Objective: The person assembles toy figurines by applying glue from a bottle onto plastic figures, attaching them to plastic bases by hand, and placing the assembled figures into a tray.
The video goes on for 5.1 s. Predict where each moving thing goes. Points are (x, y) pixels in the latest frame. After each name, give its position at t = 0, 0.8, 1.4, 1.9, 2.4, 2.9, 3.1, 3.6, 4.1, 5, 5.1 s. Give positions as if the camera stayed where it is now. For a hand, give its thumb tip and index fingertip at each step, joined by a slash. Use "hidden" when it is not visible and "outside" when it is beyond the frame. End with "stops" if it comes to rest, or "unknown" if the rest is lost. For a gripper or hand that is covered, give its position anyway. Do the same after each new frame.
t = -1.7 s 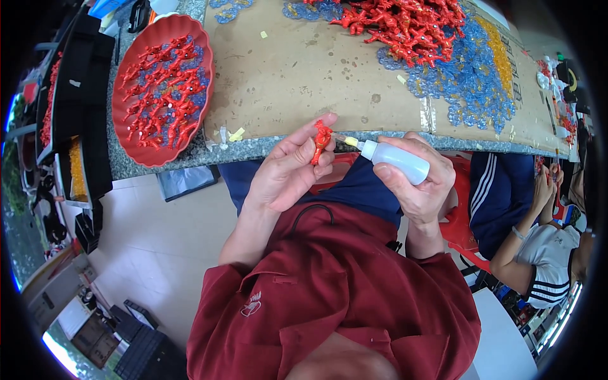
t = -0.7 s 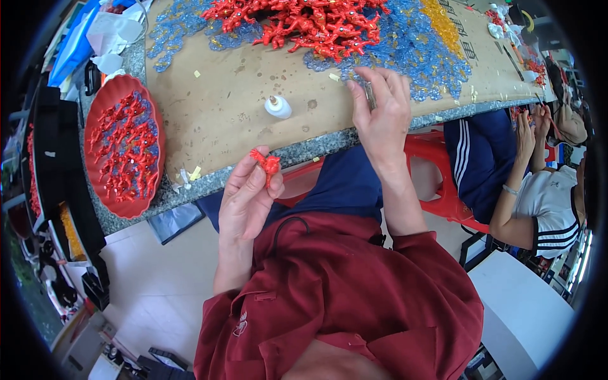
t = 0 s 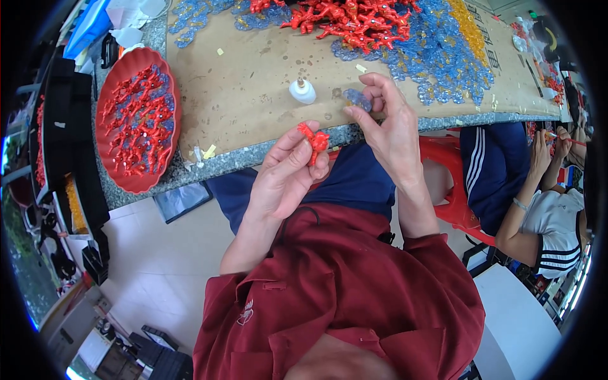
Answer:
white glue bottle: (302, 91) (302, 91) (302, 91) (302, 91) (302, 91) (302, 91) (302, 91) (302, 91) (314, 96) (341, 120) (343, 121)
red plastic figure: (315, 142) (321, 156) (332, 159) (334, 170) (333, 177) (334, 177) (335, 177) (144, 85) hidden hidden hidden
translucent blue base: (357, 99) (355, 159) (351, 168) (348, 179) (348, 191) (349, 188) (350, 186) hidden hidden hidden hidden
left hand: (301, 143)/(315, 121) (315, 160)/(319, 147) (324, 160)/(329, 151) (334, 175)/(330, 165) (330, 182)/(329, 181) (331, 175)/(336, 175) (324, 176)/(334, 169) (152, 82)/(141, 77) (290, 29)/(284, 17) (298, 134)/(301, 119) (299, 139)/(298, 122)
right hand: (354, 107)/(359, 84) (360, 158)/(352, 138) (357, 170)/(353, 151) (347, 183)/(351, 164) (343, 197)/(354, 179) (344, 190)/(353, 176) (341, 189)/(348, 168) (343, 118)/(345, 96) (309, 111)/(312, 83) (322, 129)/(328, 98) (327, 132)/(334, 101)

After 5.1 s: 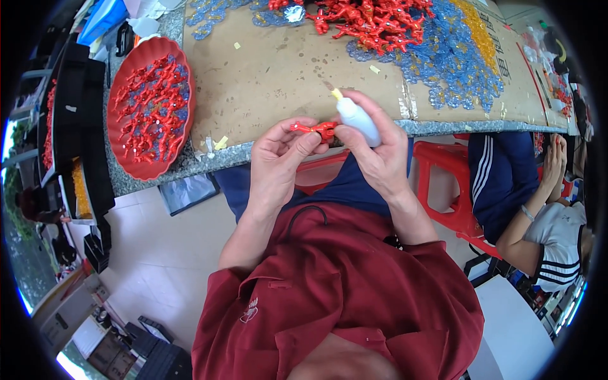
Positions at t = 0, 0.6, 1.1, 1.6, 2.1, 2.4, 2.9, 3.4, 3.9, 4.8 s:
white glue bottle: (356, 120) (379, 154) (386, 151) (389, 152) (396, 143) (344, 88) (320, 86) stops
red plastic figure: (318, 129) (300, 130) (302, 131) (305, 132) (302, 130) (309, 138) (307, 151) (311, 151) (310, 147) (326, 153)
translucent blue base: hidden hidden hidden hidden hidden hidden hidden (389, 87) (380, 88) (354, 137)
left hand: (312, 135)/(312, 118) (302, 139)/(294, 123) (300, 138)/(297, 122) (304, 139)/(302, 123) (302, 140)/(298, 120) (298, 143)/(305, 127) (278, 150)/(297, 137) (305, 161)/(300, 133) (304, 158)/(303, 129) (322, 159)/(324, 144)
right hand: (341, 129)/(348, 100) (357, 161)/(371, 135) (366, 156)/(375, 129) (366, 156)/(378, 132) (372, 150)/(383, 123) (340, 101)/(347, 73) (418, 82)/(424, 70) (401, 95)/(406, 77) (383, 96)/(388, 69) (362, 147)/(353, 119)

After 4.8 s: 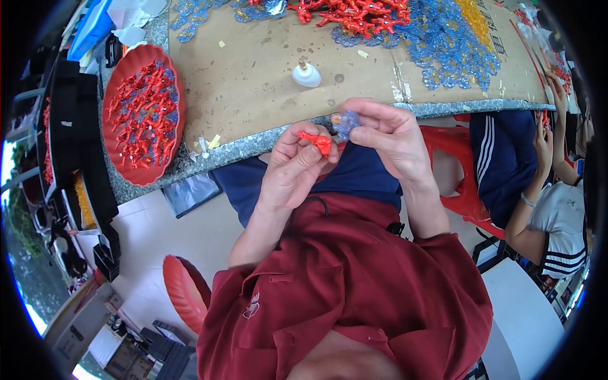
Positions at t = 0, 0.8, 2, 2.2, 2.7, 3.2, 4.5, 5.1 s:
white glue bottle: (306, 75) (306, 75) (306, 75) (306, 75) (306, 75) (306, 75) (319, 77) (331, 83)
red plastic figure: (317, 142) (326, 146) (322, 166) (324, 167) (323, 170) (147, 146) hidden hidden
translucent blue base: (346, 123) (349, 149) (338, 180) (339, 176) (339, 178) (164, 136) hidden hidden
left hand: (314, 149)/(315, 133) (324, 155)/(314, 145) (319, 169)/(317, 166) (322, 171)/(322, 166) (324, 172)/(321, 166) (153, 153)/(134, 143) (110, 127)/(100, 126) outside
right hand: (354, 134)/(343, 106) (357, 152)/(352, 137) (336, 180)/(341, 165) (337, 180)/(341, 163) (335, 179)/(338, 165) (331, 120)/(339, 84) (315, 87)/(315, 63) (321, 90)/(326, 69)

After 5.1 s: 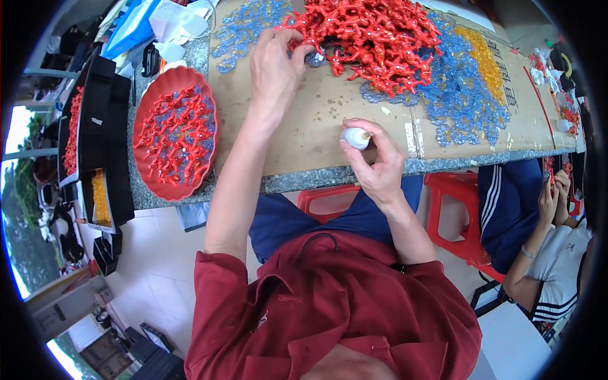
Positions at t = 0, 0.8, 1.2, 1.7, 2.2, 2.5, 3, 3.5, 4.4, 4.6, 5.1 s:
white glue bottle: (355, 138) (373, 138) (367, 156) (367, 200) (368, 201) (363, 201) (315, 127) stops
red plastic figure: hidden (327, 128) (321, 173) (304, 174) (309, 175) (311, 175) (296, 179) (316, 177) (331, 179) (343, 174) (334, 187)
translucent blue base: hidden hidden hidden hidden hidden hidden hidden hidden (399, 131) (364, 166) (376, 178)
left hand: (309, 47)/(296, 41) (334, 134)/(332, 121) (309, 175)/(314, 159) (292, 180)/(302, 162) (296, 181)/(306, 163) (298, 181)/(308, 164) (286, 186)/(300, 164) (305, 185)/(322, 161) (317, 181)/(334, 165) (325, 176)/(344, 159) (328, 191)/(335, 176)
right hand: (345, 142)/(352, 124) (353, 144)/(365, 122) (357, 163)/(367, 134) (356, 207)/(367, 177) (357, 208)/(367, 178) (357, 208)/(365, 180) (317, 136)/(320, 114) (415, 109)/(423, 99) (396, 141)/(400, 119) (373, 170)/(367, 146) (375, 193)/(370, 166)

